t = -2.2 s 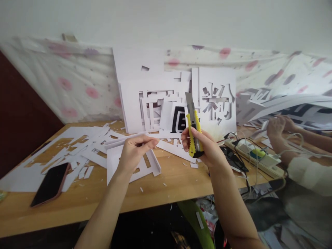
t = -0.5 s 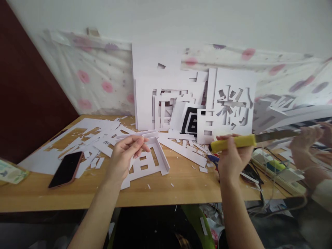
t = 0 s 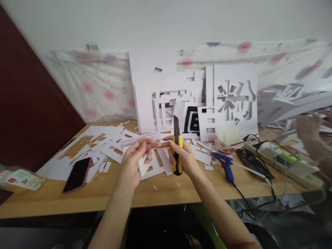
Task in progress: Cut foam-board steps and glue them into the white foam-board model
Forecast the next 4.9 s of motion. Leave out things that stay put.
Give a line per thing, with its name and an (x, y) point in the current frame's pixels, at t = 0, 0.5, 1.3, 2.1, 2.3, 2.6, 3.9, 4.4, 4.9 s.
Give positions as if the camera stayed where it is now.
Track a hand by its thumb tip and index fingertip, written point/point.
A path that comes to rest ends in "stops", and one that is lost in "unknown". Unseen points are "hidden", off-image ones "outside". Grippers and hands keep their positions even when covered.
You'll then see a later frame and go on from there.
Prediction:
yellow utility knife: (177, 147) (180, 150) (174, 122) (169, 117) (168, 117) (167, 116) (165, 117) (162, 118) (161, 119)
small white foam-board piece: (145, 162) (140, 165) (156, 129) (157, 108) (157, 109) (157, 109) (154, 109) (151, 107) (149, 106)
left hand: (149, 142)/(151, 142) (144, 141)/(144, 138) (158, 125)/(148, 116) (158, 108)/(159, 111) (158, 110)/(159, 111) (158, 110)/(160, 111) (156, 109)/(156, 112) (152, 108)/(153, 112) (151, 108)/(151, 111)
right hand: (170, 141)/(165, 140) (162, 157)/(165, 151) (161, 127)/(162, 127) (168, 117)/(161, 116) (167, 117)/(159, 117) (166, 116)/(160, 119) (165, 116)/(163, 128) (162, 117)/(162, 130) (162, 118)/(161, 130)

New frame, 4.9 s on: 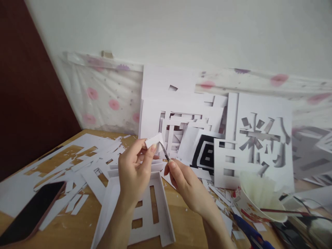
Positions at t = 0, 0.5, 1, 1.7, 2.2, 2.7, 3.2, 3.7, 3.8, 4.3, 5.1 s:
yellow utility knife: (169, 160) (167, 161) (181, 167) (206, 163) (196, 162) (203, 173) outside outside outside outside outside
small white foam-board piece: (154, 141) (151, 141) (141, 145) (183, 170) (177, 168) (181, 180) outside outside outside outside outside
left hand: (156, 145)/(155, 149) (153, 144)/(152, 146) (146, 145)/(145, 145) (181, 151)/(182, 173) (179, 150)/(172, 168) (179, 162)/(173, 184) (169, 225)/outside outside outside outside outside
right hand: (170, 161)/(165, 177) (168, 162)/(169, 179) (171, 164)/(181, 178) (188, 158)/(193, 174) (179, 157)/(189, 173) (182, 166)/(190, 184) outside outside outside unknown

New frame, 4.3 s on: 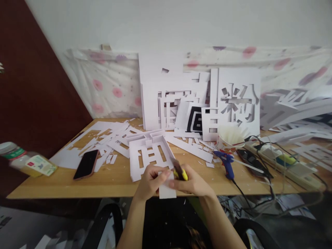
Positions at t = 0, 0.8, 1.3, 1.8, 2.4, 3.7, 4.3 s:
yellow utility knife: (181, 173) (195, 161) (195, 159) (199, 165) stops
small white foam-board piece: (167, 187) (161, 169) (157, 160) (149, 140) (149, 142) (150, 143) (156, 151)
left hand: (171, 168)/(162, 185) (156, 155)/(157, 172) (159, 157)/(158, 160) (149, 140)/(150, 142) (150, 142)/(150, 145) (150, 143)/(150, 147) (161, 153)/(166, 154)
right hand: (167, 183)/(177, 183) (182, 157)/(188, 169) (193, 161)/(196, 157) (190, 166)/(189, 161) (184, 174)/(183, 168) (186, 174)/(182, 170) (192, 173)/(188, 171)

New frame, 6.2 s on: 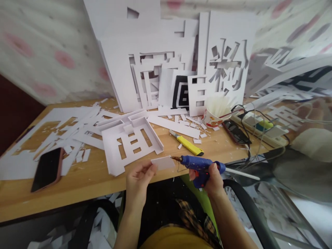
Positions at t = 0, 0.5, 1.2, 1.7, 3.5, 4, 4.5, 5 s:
small white foam-board piece: (163, 163) (160, 162) (153, 161) (153, 163) (151, 158) (128, 128) (131, 130) (131, 129)
blue hot glue gun: (202, 167) (200, 167) (195, 168) (197, 171) (215, 132) stops
left hand: (156, 164)/(154, 163) (155, 162)/(152, 162) (147, 163)/(143, 162) (147, 166)/(143, 165) (145, 162)/(142, 162) (120, 127)/(120, 127) (129, 128)/(131, 130) (130, 128)/(131, 130)
right hand: (213, 163)/(190, 172) (208, 163)/(188, 175) (201, 164)/(184, 178) (203, 168)/(188, 181) (208, 130)/(211, 134) (179, 155)/(178, 148) (158, 156)/(156, 147) (159, 155)/(155, 147)

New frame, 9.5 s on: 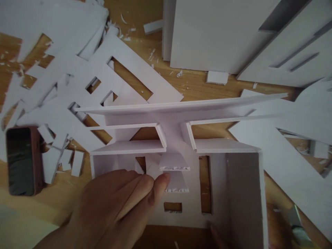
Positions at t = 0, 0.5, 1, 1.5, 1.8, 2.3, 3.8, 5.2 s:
small white foam-board piece: hidden hidden (176, 186) (168, 183) (169, 183) (168, 180) (172, 192) (169, 188)

